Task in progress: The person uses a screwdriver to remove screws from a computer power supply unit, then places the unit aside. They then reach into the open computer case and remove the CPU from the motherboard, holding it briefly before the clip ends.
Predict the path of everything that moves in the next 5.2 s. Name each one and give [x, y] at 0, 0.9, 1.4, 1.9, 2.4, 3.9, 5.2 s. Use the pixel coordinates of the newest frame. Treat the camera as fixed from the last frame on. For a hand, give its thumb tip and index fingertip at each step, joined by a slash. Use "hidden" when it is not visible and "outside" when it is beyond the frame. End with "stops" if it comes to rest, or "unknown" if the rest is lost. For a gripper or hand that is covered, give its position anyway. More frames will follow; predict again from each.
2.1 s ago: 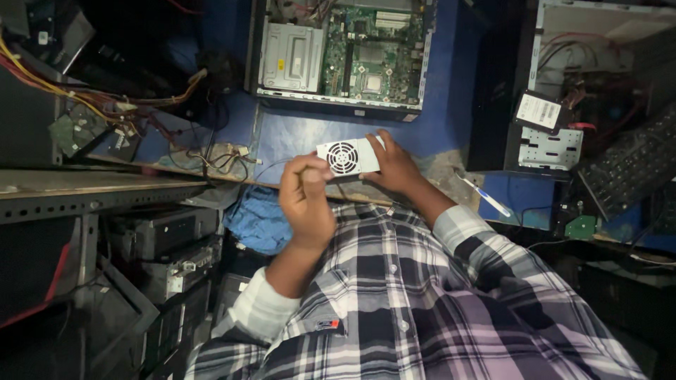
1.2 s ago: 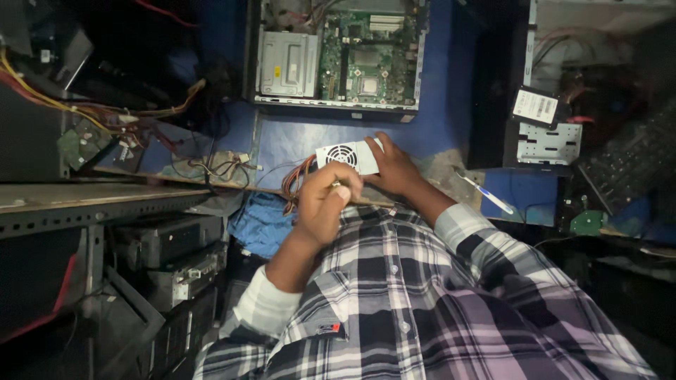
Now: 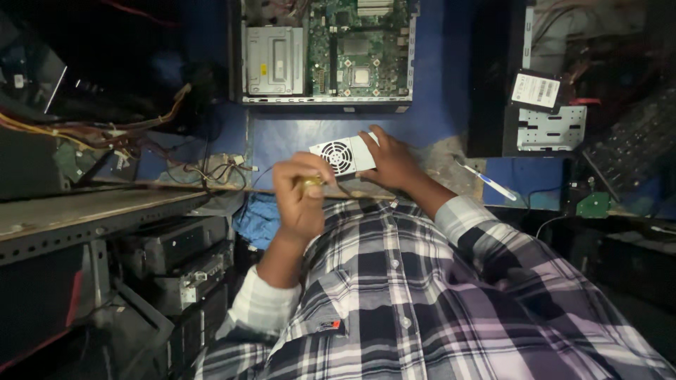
yellow screwdriver: [314, 185] [340, 178] [320, 194] hidden hidden [336, 186] [319, 172]
left hand: [317, 188]/[313, 174] [357, 183]/[357, 179] [310, 194]/[326, 187] [323, 189]/[319, 201] [307, 192]/[317, 187] [356, 193]/[344, 195] [332, 170]/[330, 161]

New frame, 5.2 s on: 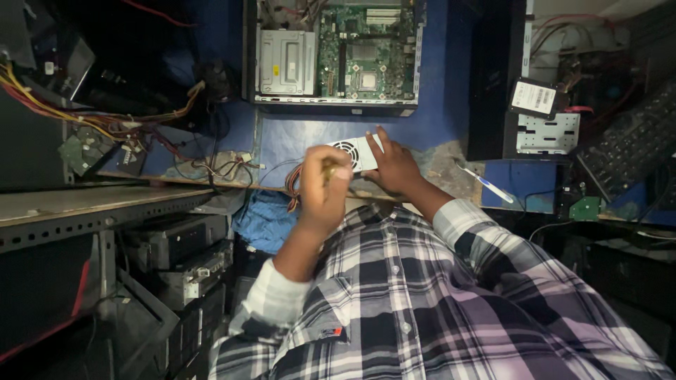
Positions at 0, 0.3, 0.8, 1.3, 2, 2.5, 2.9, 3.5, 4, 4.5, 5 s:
yellow screwdriver: [330, 169] [336, 174] [347, 181] [323, 191] [345, 181] [398, 159] [441, 139] [435, 127] stops
left hand: [343, 168]/[341, 159] [326, 183]/[336, 178] [360, 182]/[354, 190] [318, 191]/[332, 189] [355, 179]/[357, 182] [441, 268]/[442, 253] [339, 187]/[321, 145] [307, 188]/[290, 175] [304, 178]/[295, 169] [307, 164]/[316, 161] [322, 184]/[331, 170]
right hand: [365, 177]/[369, 132] [364, 176]/[370, 131] [366, 175]/[371, 131] [365, 178]/[371, 134] [364, 177]/[369, 131] [402, 180]/[395, 191] [434, 160]/[439, 159] [428, 148]/[436, 146] [418, 145]/[438, 131] [338, 222]/[317, 200] [338, 178]/[326, 184]

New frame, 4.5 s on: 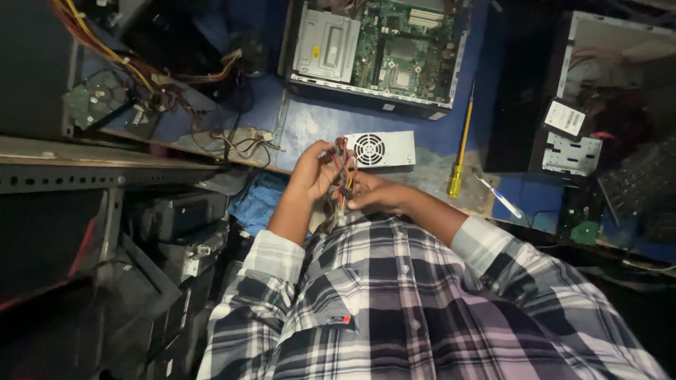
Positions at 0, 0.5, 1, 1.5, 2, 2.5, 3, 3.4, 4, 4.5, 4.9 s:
silver power supply unit with cables: [380, 150] [380, 150] [380, 150] [379, 151] [388, 136] [386, 122] [387, 130] [374, 133] stops
left hand: [329, 144]/[338, 145] [345, 165]/[355, 154] [332, 180]/[335, 161] [345, 154]/[347, 140] [379, 140]/[386, 122] [382, 143]/[388, 124] [376, 145]/[369, 123] [378, 148]/[379, 136] [375, 151]/[374, 138] [373, 153]/[373, 145] [375, 151]/[373, 146]
right hand: [351, 206]/[332, 182] [362, 162]/[347, 166] [353, 170]/[345, 168] [397, 162]/[406, 138] [438, 131]/[439, 124] [398, 141]/[395, 126] [396, 142]/[400, 133] [394, 147]/[395, 137] stops

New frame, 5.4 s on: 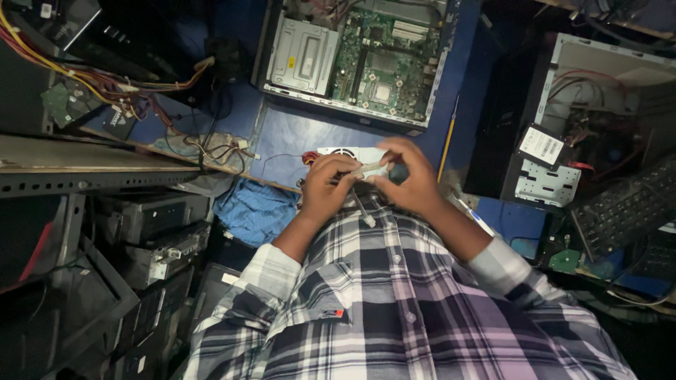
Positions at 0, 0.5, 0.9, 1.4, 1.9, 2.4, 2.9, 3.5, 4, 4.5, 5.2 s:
silver power supply unit with cables: [355, 159] [355, 159] [355, 159] [355, 159] [355, 159] [355, 159] [365, 162] [370, 171] [405, 184] [400, 187] [305, 172]
left hand: [356, 175]/[354, 169] [357, 176]/[355, 169] [356, 175]/[354, 169] [356, 173]/[353, 167] [350, 171]/[347, 167] [298, 162]/[290, 154] [254, 205]/[260, 198] [313, 201]/[312, 200] [349, 190]/[347, 181] [375, 207]/[366, 142] [306, 216]/[269, 177]
right hand: [372, 177]/[379, 148] outside/[418, 360] [535, 367]/[485, 347] [387, 202]/[395, 205] [386, 169]/[391, 172] [396, 183]/[403, 154] [392, 187]/[397, 140] [388, 198]/[397, 157] [408, 213]/[422, 168] [419, 220]/[435, 157] [361, 189]/[361, 104]

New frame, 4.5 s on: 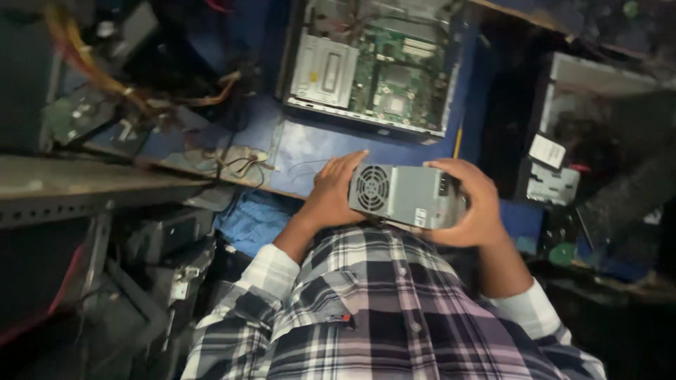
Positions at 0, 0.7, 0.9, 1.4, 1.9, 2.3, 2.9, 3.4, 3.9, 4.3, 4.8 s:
silver power supply unit with cables: [402, 195] [310, 181] [255, 171] [230, 160] [233, 145] [235, 150] [253, 144] stops
open computer case with green motherboard: [373, 63] [373, 63] [373, 63] [373, 63] [383, 59] [385, 62] [401, 84] [401, 114] [397, 135] stops
left hand: [376, 215]/[365, 151] [308, 227]/[270, 189] [270, 213]/[225, 196] [245, 191]/[211, 183] [240, 180]/[192, 164] [249, 183]/[193, 165] [346, 172]/[349, 144] [358, 188]/[351, 177] [363, 189]/[359, 172] [366, 187]/[358, 158] [368, 191]/[361, 165]
right hand: [421, 226]/[434, 164] [362, 198]/[359, 115] [358, 193]/[351, 142] [393, 149]/[399, 126] [393, 142]/[397, 125] [396, 145]/[400, 135] [404, 172]/[409, 160] [408, 199]/[412, 190] [424, 197]/[428, 199] [428, 189]/[429, 183] [423, 179]/[430, 179]

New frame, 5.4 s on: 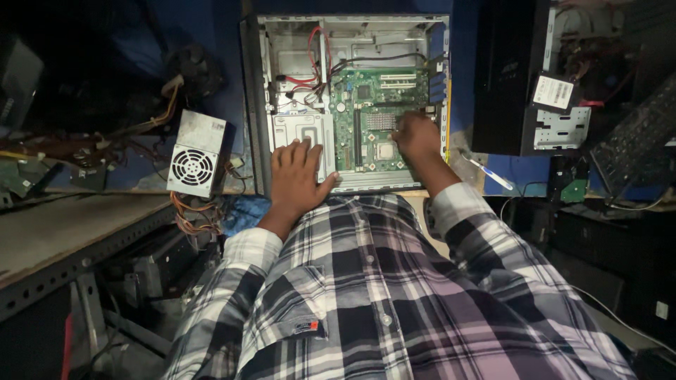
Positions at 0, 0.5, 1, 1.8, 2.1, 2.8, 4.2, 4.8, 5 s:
right hand: [392, 136]/[401, 130] [390, 136]/[398, 128] [391, 139]/[398, 126] [394, 130]/[400, 130] [394, 142]/[392, 135] [378, 164]/[379, 143] [405, 160]/[404, 135] [383, 154]/[400, 154] [391, 149]/[399, 148]

